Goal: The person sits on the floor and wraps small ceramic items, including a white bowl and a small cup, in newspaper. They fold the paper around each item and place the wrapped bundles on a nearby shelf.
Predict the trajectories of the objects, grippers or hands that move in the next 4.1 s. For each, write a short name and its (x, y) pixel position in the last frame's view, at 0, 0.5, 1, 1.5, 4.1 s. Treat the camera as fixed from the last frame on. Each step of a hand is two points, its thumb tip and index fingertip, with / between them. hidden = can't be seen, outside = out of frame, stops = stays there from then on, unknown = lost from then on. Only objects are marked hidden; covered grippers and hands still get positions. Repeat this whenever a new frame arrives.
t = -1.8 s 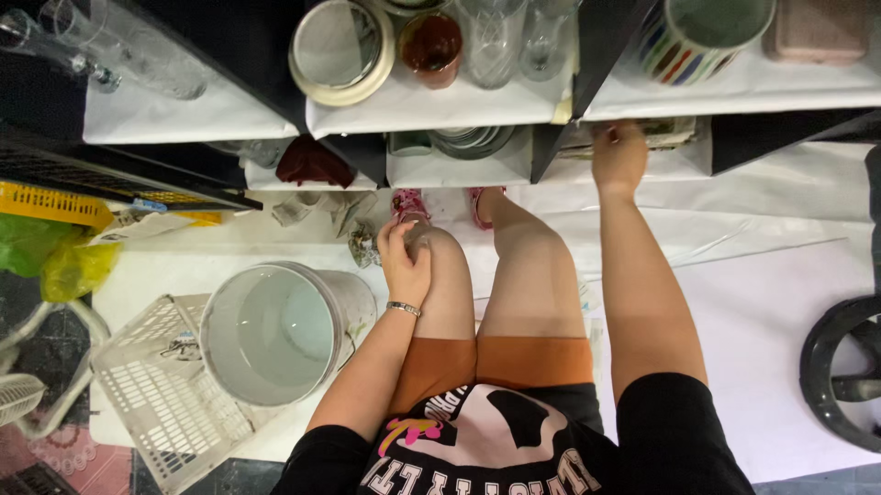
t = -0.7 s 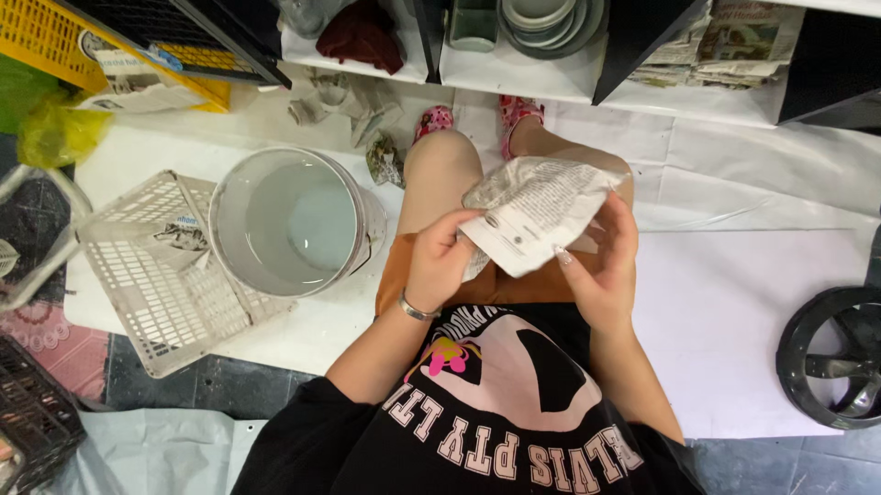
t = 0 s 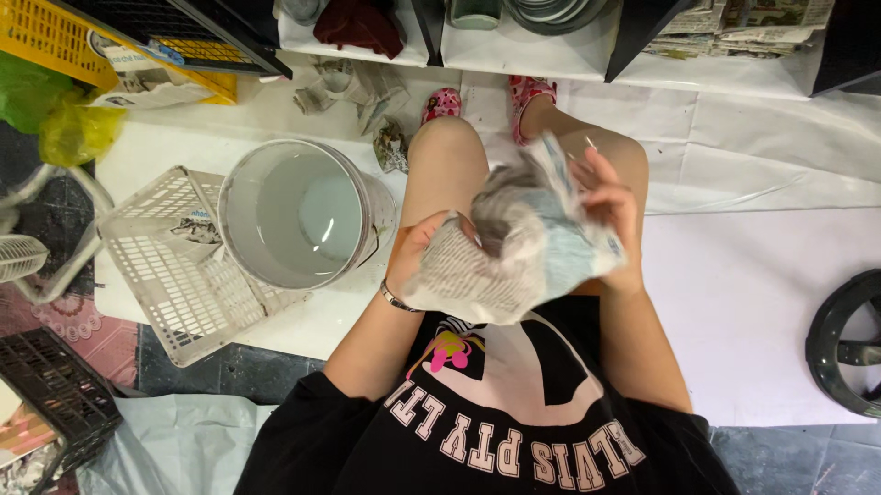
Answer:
newspaper sheet: (512, 241) (542, 204) (548, 207) (555, 208) (539, 215)
left hand: (456, 240)/(466, 237) (441, 181)/(443, 178) (505, 227)/(533, 203) (576, 288)/(611, 233) unknown
right hand: (563, 233)/(586, 205) (627, 236)/(628, 214) (619, 232)/(618, 225) (632, 225)/(714, 177) (552, 217)/(578, 179)

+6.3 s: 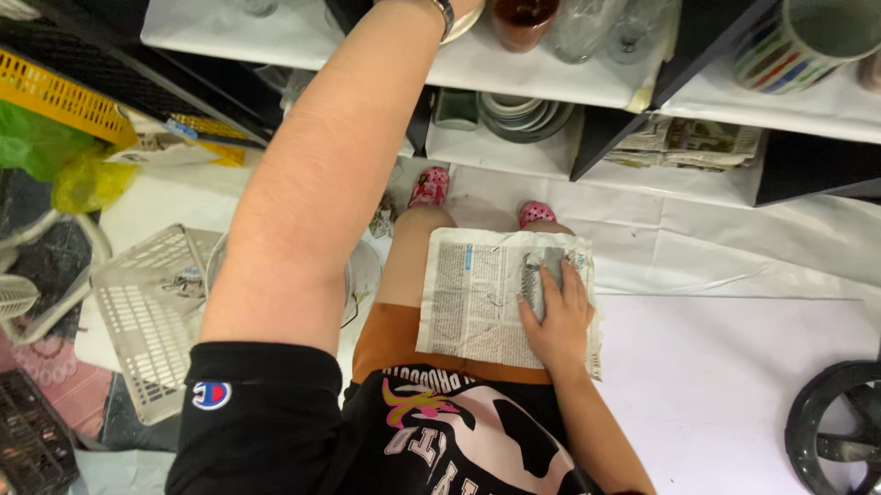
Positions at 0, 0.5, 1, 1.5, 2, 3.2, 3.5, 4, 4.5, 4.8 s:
newspaper sheet: (509, 300) (505, 302) (508, 295) (509, 292) (521, 297) (498, 286) (493, 284) (495, 285) (498, 278) (502, 276)
right hand: (521, 302)/(544, 267) (517, 303)/(537, 269) (520, 299)/(542, 265) (578, 322)/(608, 305) (611, 355)/(607, 359) (511, 365)/(513, 336) (512, 359)/(506, 331) (512, 358)/(508, 328) (504, 347)/(512, 317) (500, 343)/(515, 317)

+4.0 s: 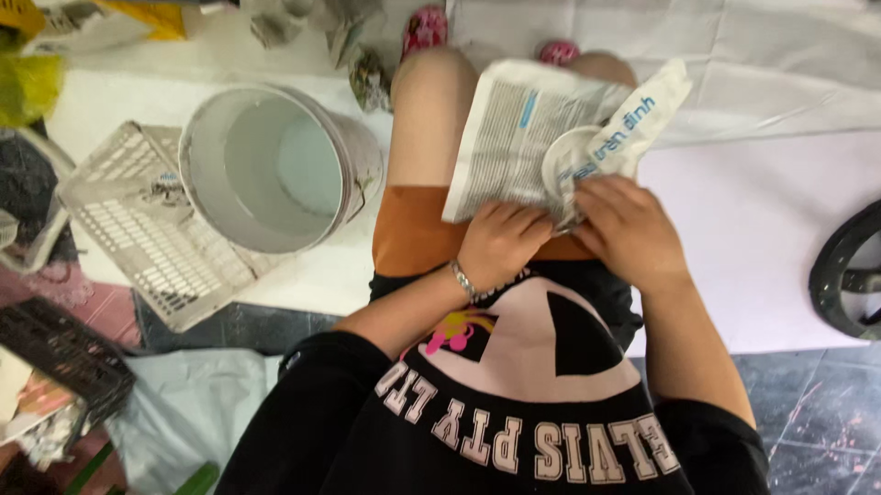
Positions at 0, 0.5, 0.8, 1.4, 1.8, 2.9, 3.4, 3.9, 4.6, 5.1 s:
newspaper sheet: (557, 138) (566, 127) (570, 123) (569, 123) (570, 120) (578, 117) (584, 111) (588, 112) (571, 109) (580, 121)
small white ceramic cup: (575, 162) (590, 150) (595, 148) (591, 150) (592, 149) (588, 147) (590, 146) (583, 146) (581, 138) (581, 138)
left hand: (552, 236)/(544, 228) (558, 208)/(554, 197) (550, 202)/(549, 197) (554, 193)/(548, 188) (536, 200)/(533, 194) (540, 193)/(537, 192) (547, 174)/(557, 164) (541, 167)/(527, 135) (536, 153)/(544, 129) (535, 142)/(546, 141)
right hand: (578, 228)/(576, 194) (567, 216)/(583, 179) (561, 212)/(589, 179) (560, 213)/(583, 178) (558, 215)/(573, 175) (542, 225)/(571, 176) (561, 196)/(569, 183) stops

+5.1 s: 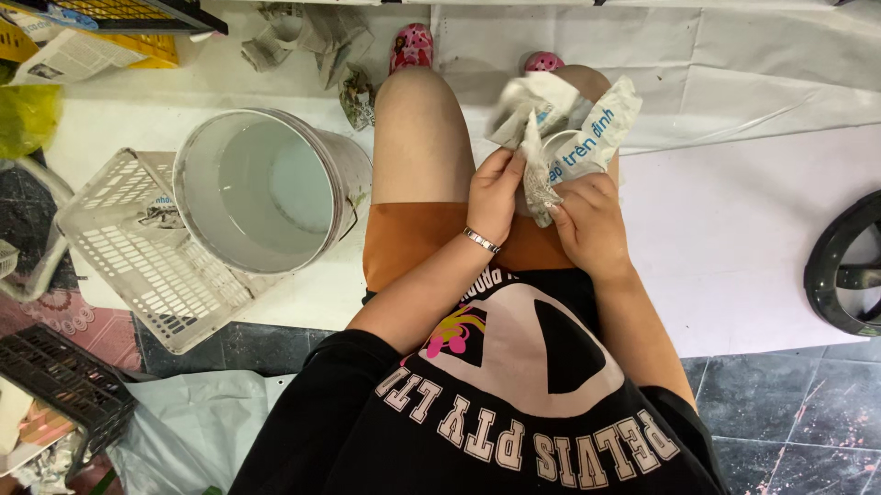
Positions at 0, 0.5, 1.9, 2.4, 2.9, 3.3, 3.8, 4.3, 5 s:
newspaper sheet: (562, 138) (582, 144) (581, 179) (573, 194) (569, 195) (574, 191) (571, 194) (572, 214) (570, 214)
left hand: (520, 158)/(531, 157) (534, 173)/(551, 176) (560, 197)/(543, 202) (563, 208)/(546, 206) (574, 242)/(575, 185) (542, 243)/(547, 155) (555, 219)/(554, 155) (566, 245)/(576, 171) (549, 214)/(578, 183)
right hand: (550, 205)/(553, 200) (552, 199)/(556, 198) (604, 155)/(583, 139) (591, 178)/(576, 145) (583, 186)/(573, 142) (587, 179)/(588, 156) (586, 189)/(592, 168) (587, 225)/(592, 190) (521, 276)/(546, 247)

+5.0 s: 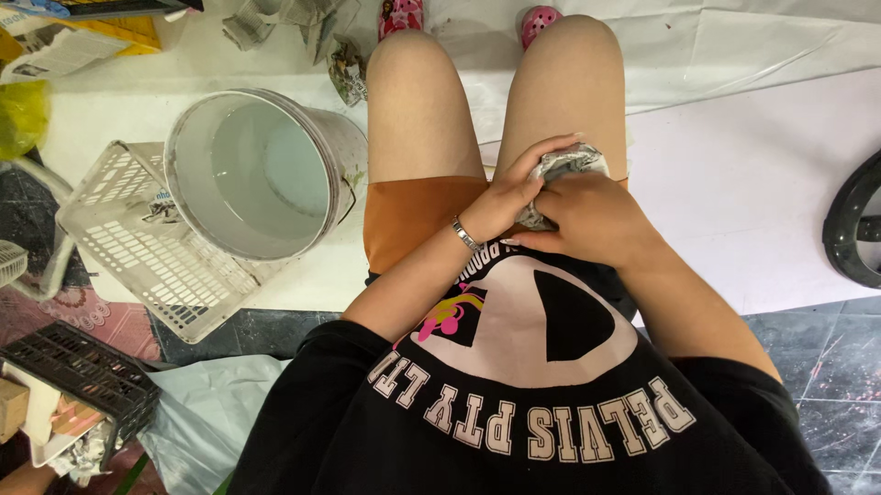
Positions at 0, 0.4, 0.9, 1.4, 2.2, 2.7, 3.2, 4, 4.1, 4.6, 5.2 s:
newspaper sheet: (564, 176) (570, 167) (567, 162) (561, 167) (547, 184) (548, 177) (549, 171) (556, 172) (577, 167) stops
left hand: (541, 177)/(572, 143) (547, 171)/(578, 145) (549, 157)/(577, 140) (546, 157)/(575, 141) (569, 153)/(585, 150) (552, 138)/(578, 147) (553, 130)/(571, 137) (486, 108)/(511, 93) (507, 151)/(518, 124) (568, 167)/(553, 166) (553, 153)/(573, 114)
right hand: (517, 246)/(542, 214) (514, 224)/(536, 203) (513, 207)/(537, 198) (517, 225)/(553, 220) (503, 233)/(520, 196) (503, 238)/(526, 203) (512, 230)/(533, 194) (536, 202)/(587, 136) (549, 195)/(615, 129) (592, 185)/(618, 130) (558, 192)/(619, 129)

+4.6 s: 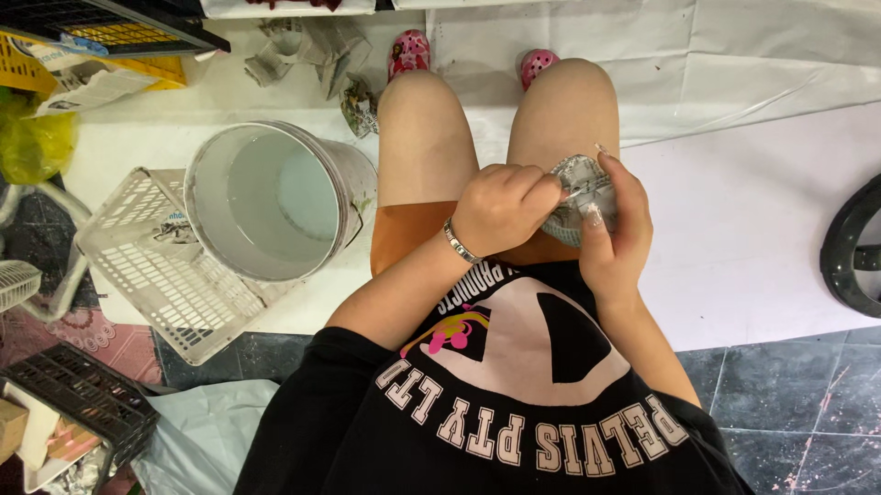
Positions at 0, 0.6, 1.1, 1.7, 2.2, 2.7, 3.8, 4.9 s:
newspaper sheet: (578, 197) (571, 196) (565, 183) (564, 177) (565, 178) (540, 182) (579, 184) (583, 197)
left hand: (562, 192)/(549, 191) (547, 179)/(566, 144) (549, 183)/(557, 176) (549, 168)/(554, 165) (543, 158)/(538, 99) (488, 128)/(509, 100) (535, 232)/(544, 145) (570, 253)/(582, 215)
right hand: (585, 208)/(608, 159) (554, 214)/(608, 158) (536, 203)/(594, 141) (535, 198)/(588, 138) (542, 219)/(568, 129) (522, 209)/(520, 157) (638, 176)/(583, 139) (640, 186)/(578, 165)

